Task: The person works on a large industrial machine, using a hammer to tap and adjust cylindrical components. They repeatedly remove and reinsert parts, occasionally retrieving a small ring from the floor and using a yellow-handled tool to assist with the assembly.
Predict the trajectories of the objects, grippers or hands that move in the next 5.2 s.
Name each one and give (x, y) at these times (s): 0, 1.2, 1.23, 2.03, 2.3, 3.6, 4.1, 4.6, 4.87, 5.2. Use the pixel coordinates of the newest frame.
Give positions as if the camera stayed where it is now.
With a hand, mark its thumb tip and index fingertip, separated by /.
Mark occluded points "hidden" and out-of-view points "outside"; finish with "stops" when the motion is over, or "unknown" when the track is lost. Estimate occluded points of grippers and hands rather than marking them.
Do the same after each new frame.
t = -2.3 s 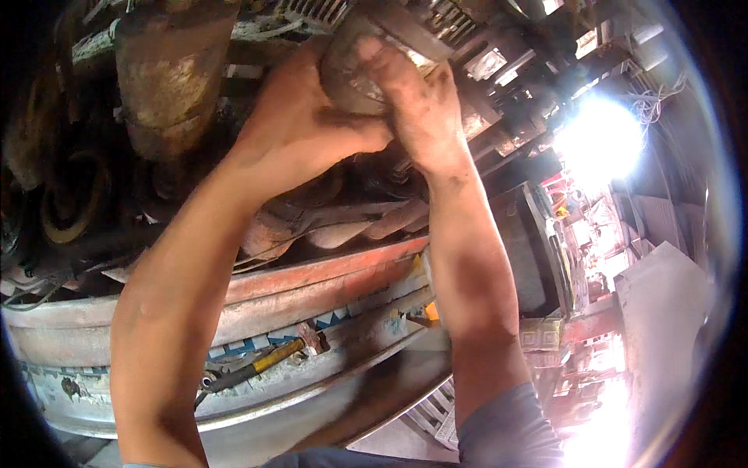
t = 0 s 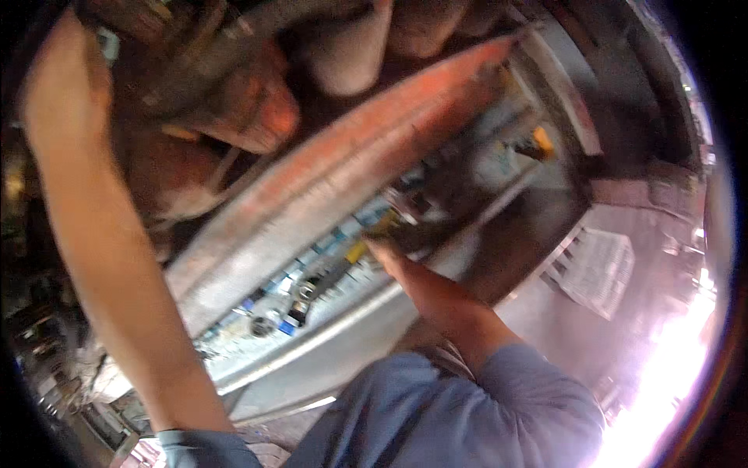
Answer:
yellow-handled sledgehammer: (360, 248) (546, 119) (561, 115) hidden hidden outside (464, 204) (418, 190) (422, 244) (422, 244)
right hand: (359, 236)/(369, 242) (439, 117)/(462, 43) (445, 95)/(474, 18) unknown

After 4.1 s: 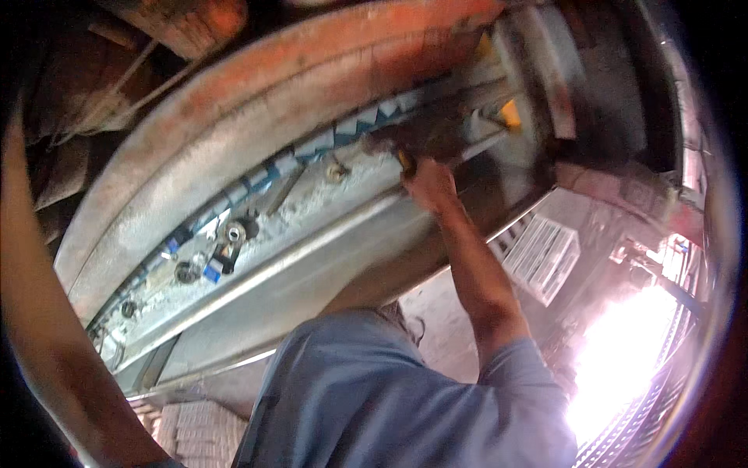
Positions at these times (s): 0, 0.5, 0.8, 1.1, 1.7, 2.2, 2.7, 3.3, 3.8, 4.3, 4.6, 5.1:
yellow-handled sledgehammer: (404, 161) (357, 141) (351, 191) stops
right hand: (406, 174)/(413, 160) (359, 153)/(360, 145) (338, 164)/(347, 138) (488, 338)/(517, 325) unknown

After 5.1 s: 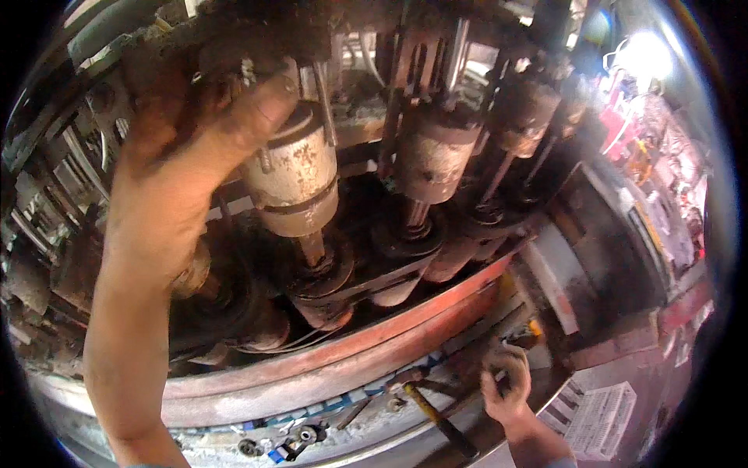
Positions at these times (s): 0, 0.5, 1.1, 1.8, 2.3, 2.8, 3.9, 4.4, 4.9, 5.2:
metal cylindrical housing: (292, 173) (292, 173) (292, 173) (330, 147) (337, 166) stops
round metal flange plate: hidden (292, 56) (321, 54) (333, 45) (360, 48) (357, 47) (356, 49) (354, 54) (364, 51) (372, 47)
left hand: (269, 85)/(253, 41) (287, 101)/(287, 59) (268, 118)/(286, 102) (389, 185)/(301, 103) (330, 115)/(334, 94) (325, 114)/(336, 102) (310, 113)/(318, 103) (310, 114)/(317, 97) (310, 123)/(322, 94) (312, 116)/(324, 88)
right hand: (485, 378)/(492, 364) (305, 42)/(315, 18) (296, 95)/outside (340, 86)/(397, 10) (363, 77)/(404, 22) (348, 81)/(398, 24) (349, 109)/(373, 101) (357, 123)/(380, 107) (383, 105)/(402, 89) (402, 84)/(408, 63)

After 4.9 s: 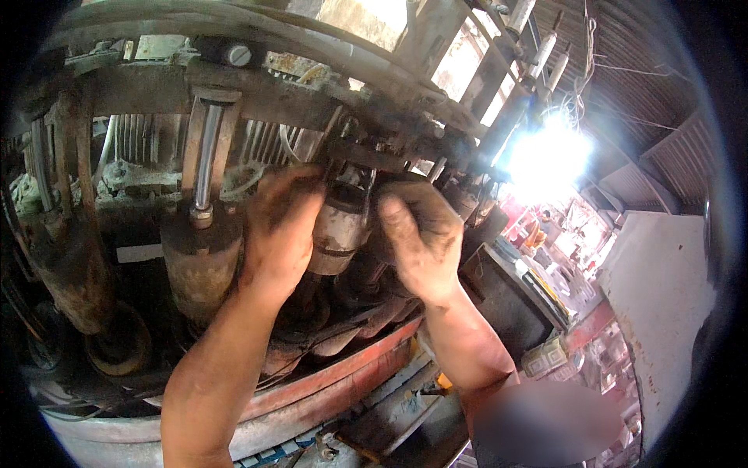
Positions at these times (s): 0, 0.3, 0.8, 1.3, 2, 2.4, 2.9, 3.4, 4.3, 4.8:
round metal flange plate: (366, 157) (368, 154) (367, 164) (361, 168) (359, 172) (358, 170) (346, 173) (331, 175) (338, 172) (344, 171)
long steel bolt: (369, 193) (369, 193) (369, 193) (369, 193) (369, 193) (369, 193) (369, 193) (369, 193) (358, 210) (369, 168)
left hand: (312, 195)/(322, 175) (316, 190)/(326, 172) (318, 188)/(323, 172) (304, 184)/(310, 170) (330, 184)/(324, 169) (324, 178)/(325, 170) (306, 182)/(309, 175) (289, 187)/(293, 171) (299, 183)/(304, 173) (305, 183)/(308, 174)
right hand: (376, 197)/(383, 187) (381, 184)/(384, 168) (381, 170)/(399, 138) (380, 176)/(383, 145) (377, 170)/(377, 143) (380, 181)/(380, 151) (368, 180)/(369, 152) (362, 185)/(358, 152) (353, 243)/(357, 231) (362, 208)/(362, 208)

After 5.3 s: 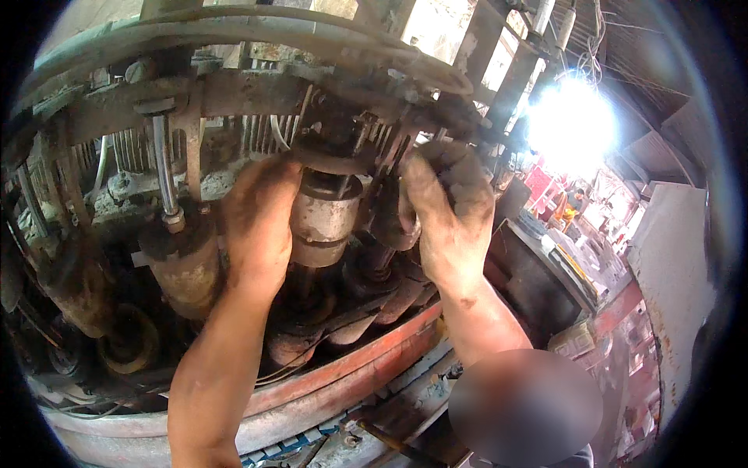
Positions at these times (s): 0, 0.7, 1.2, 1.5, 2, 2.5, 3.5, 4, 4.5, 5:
metal cylindrical housing: (323, 220) (323, 220) (323, 220) (323, 220) (323, 220) (310, 221) (274, 203) (280, 157) (318, 182) (336, 195)
long steel bolt: (354, 154) (346, 179) (344, 182) (344, 182) (342, 176) (342, 176) hidden hidden hidden hidden
left hand: (287, 170)/(290, 157) (281, 168)/(289, 160) (275, 176)/(279, 149) (296, 173)/(295, 125) (337, 255)/(272, 191) (336, 260)/(277, 206) (325, 255)/(266, 205) (314, 255)/(301, 199) (293, 306)/(232, 244) outside
right hand: (393, 168)/(397, 152) (366, 154)/(374, 130) (363, 164)/(361, 145) (363, 163)/(361, 138) (363, 164)/(366, 120) (367, 175)/(369, 137) (473, 434)/(478, 425) (460, 444)/(465, 434) (450, 429)/(451, 423) (436, 454)/(442, 431)

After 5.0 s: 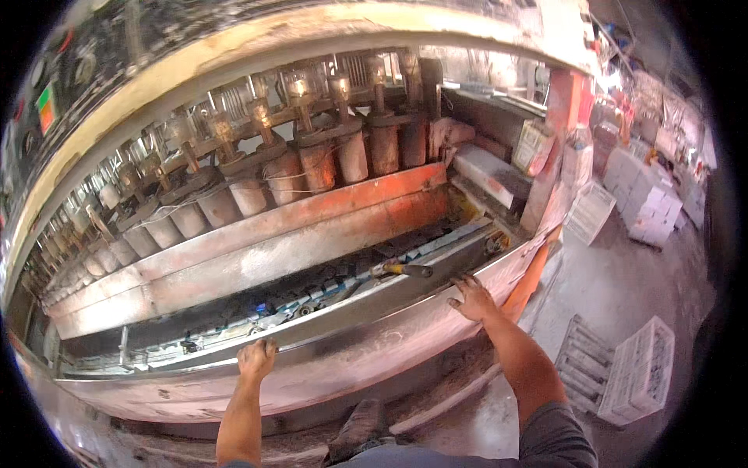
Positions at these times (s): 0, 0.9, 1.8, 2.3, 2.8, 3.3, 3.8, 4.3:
left hand: (275, 344)/(270, 345) (256, 377)/(252, 372) (271, 410)/(270, 395) (297, 224)/(289, 209) (316, 109)/(297, 103) (319, 111)/(303, 108) (315, 107)/(300, 104) (315, 114)/(296, 108)
right hand: (447, 300)/(455, 278) (432, 300)/(437, 304) (420, 316)/(427, 319) (421, 317)/(428, 321) (423, 320)/(427, 320) (421, 320)/(427, 319) (425, 324)/(432, 325) (419, 307)/(429, 307)

